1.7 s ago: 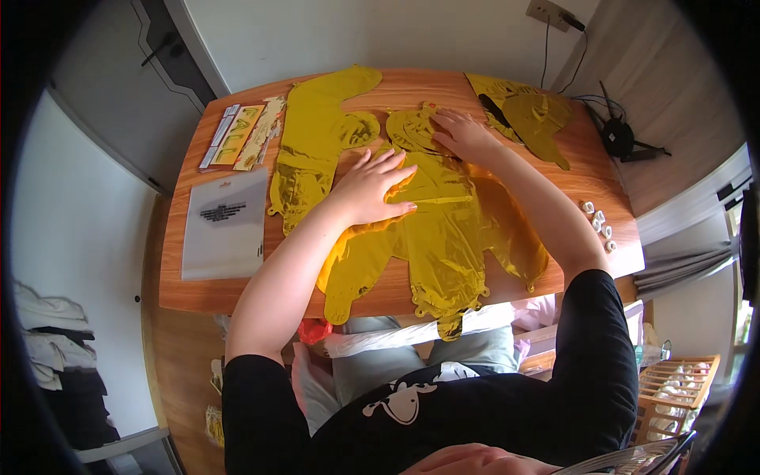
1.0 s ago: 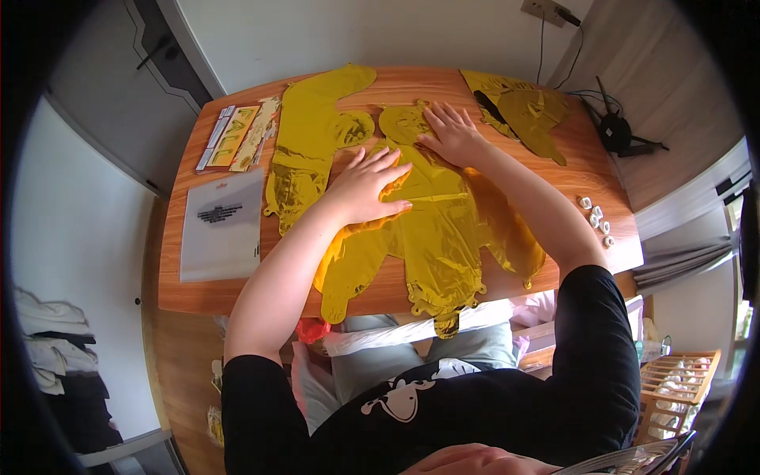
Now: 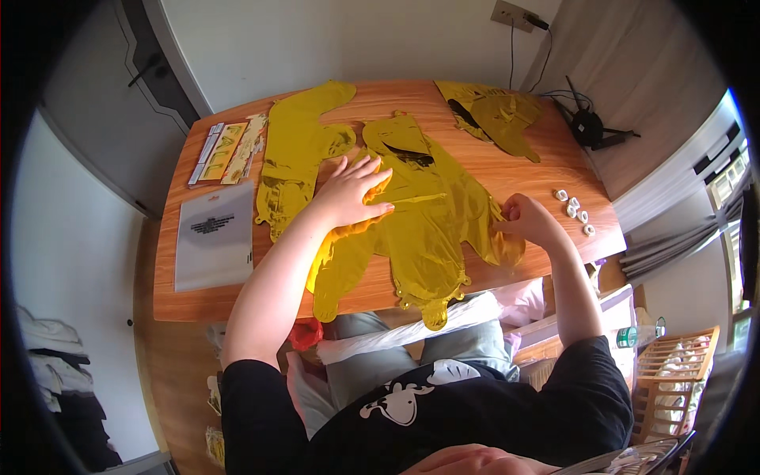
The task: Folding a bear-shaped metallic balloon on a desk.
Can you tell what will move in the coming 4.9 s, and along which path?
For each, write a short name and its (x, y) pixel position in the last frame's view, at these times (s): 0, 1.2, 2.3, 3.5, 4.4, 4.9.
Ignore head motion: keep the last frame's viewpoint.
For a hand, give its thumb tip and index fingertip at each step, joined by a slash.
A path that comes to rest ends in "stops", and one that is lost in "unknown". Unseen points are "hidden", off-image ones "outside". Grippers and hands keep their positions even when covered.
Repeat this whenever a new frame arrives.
right hand: (495, 227)/(506, 208) (457, 214)/(467, 181) (425, 185)/(426, 156) (439, 154)/(429, 140) (419, 174)/(421, 152) (407, 186)/(420, 152)

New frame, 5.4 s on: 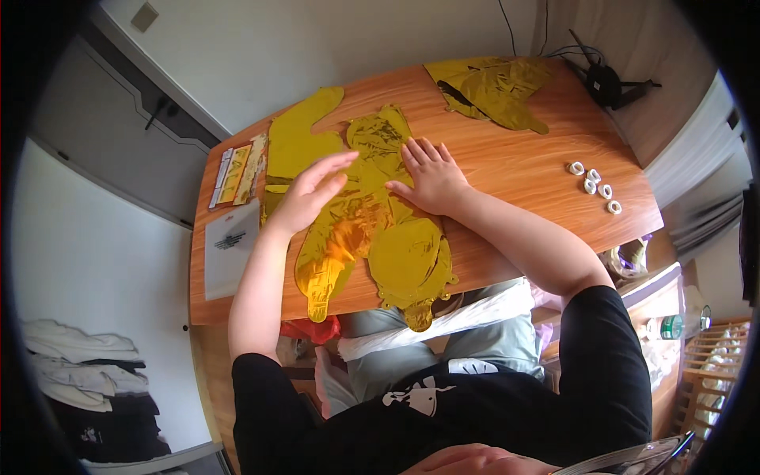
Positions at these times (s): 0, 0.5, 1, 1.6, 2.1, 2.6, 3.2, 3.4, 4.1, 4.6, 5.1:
left hand: (343, 175)/(350, 151) (399, 127)/(400, 109) (403, 131)/(403, 126) (417, 212)/(422, 200) (421, 253)/(436, 235) (370, 252)/(382, 234) (365, 240)/(380, 231) (362, 253)/(392, 244) (411, 260)/(413, 215) (403, 260)/(387, 199) (407, 265)/(381, 183)

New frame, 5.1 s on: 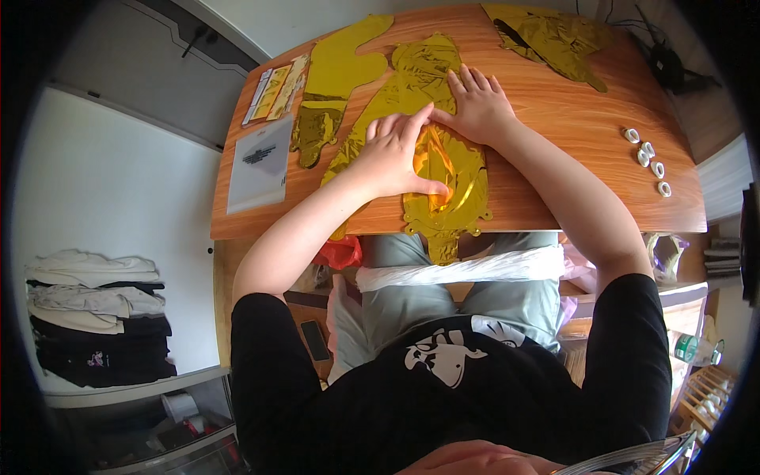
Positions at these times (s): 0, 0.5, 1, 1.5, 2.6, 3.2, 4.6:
gold bear-shaped foil balloon: (430, 142) (432, 142) (432, 142) (425, 141) (440, 140) stops
left hand: (443, 195)/(427, 105) (441, 195)/(433, 126) (441, 219)/(439, 146) (350, 177)/(329, 148) (416, 165)/(395, 109) (418, 133)/(410, 95) (431, 147)/(428, 95)

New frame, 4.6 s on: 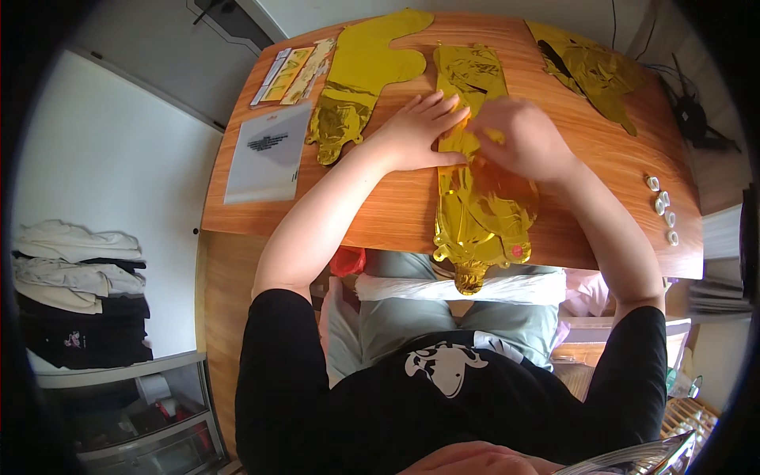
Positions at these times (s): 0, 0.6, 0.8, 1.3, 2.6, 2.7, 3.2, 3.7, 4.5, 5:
left hand: (462, 163)/(465, 107) (456, 153)/(467, 104) (455, 139)/(461, 95) (443, 57)/(430, 40) (433, 112)/(436, 70) (434, 116)/(438, 70) (433, 138)/(440, 69) (443, 154)/(447, 95) (466, 147)/(477, 111) (477, 163)/(478, 110)
right hand: (488, 136)/(476, 112) (469, 208)/(443, 191) (467, 210)/(440, 195) (461, 211)/(436, 194) (460, 215)/(432, 196) (461, 214)/(433, 195) (462, 212)/(435, 195) (461, 214)/(432, 195) (459, 213)/(438, 193) (502, 140)/(498, 128)

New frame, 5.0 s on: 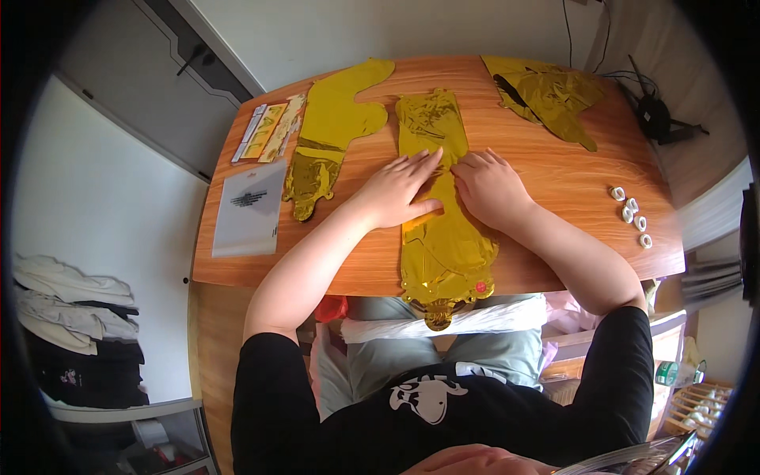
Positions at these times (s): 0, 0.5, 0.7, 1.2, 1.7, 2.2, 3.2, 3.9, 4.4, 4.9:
gold bear-shaped foil balloon: (437, 199) (442, 203) (444, 203) (445, 205) (445, 207) (444, 205) (444, 208) (445, 214) (457, 243) (461, 252)
left hand: (440, 205)/(438, 154) (445, 222)/(446, 162) (446, 224)/(448, 163) unknown
right hand: (462, 180)/(458, 169) (465, 176)/(459, 163) (473, 190)/(469, 161) (511, 239)/(488, 233) (469, 229)/(446, 223) (466, 240)/(457, 230) (470, 257)/(465, 195) (498, 246)/(478, 231) (496, 297)/(470, 275) (496, 302)/(474, 288)

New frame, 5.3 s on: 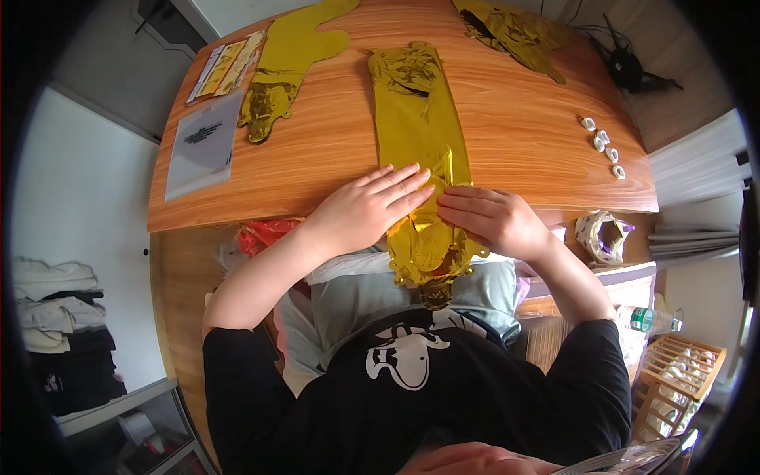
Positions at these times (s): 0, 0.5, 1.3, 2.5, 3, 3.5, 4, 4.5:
gold bear-shaped foil balloon: (424, 169) (425, 165) (424, 163) (424, 154) (425, 167) (426, 163) (425, 139) (425, 123)
left hand: (401, 210)/(427, 185) (398, 206)/(426, 182) (391, 211)/(427, 184) (395, 207)/(397, 156) (393, 208)/(417, 194) (380, 211)/(419, 192) (386, 162)/(389, 128) (394, 181)/(372, 117)
right hand: (468, 227)/(446, 211) (477, 215)/(467, 196) (461, 219)/(445, 200) (456, 206)/(451, 191) (459, 225)/(446, 208) (463, 223)/(445, 206) (442, 167)/(434, 157) (444, 163)/(439, 153)

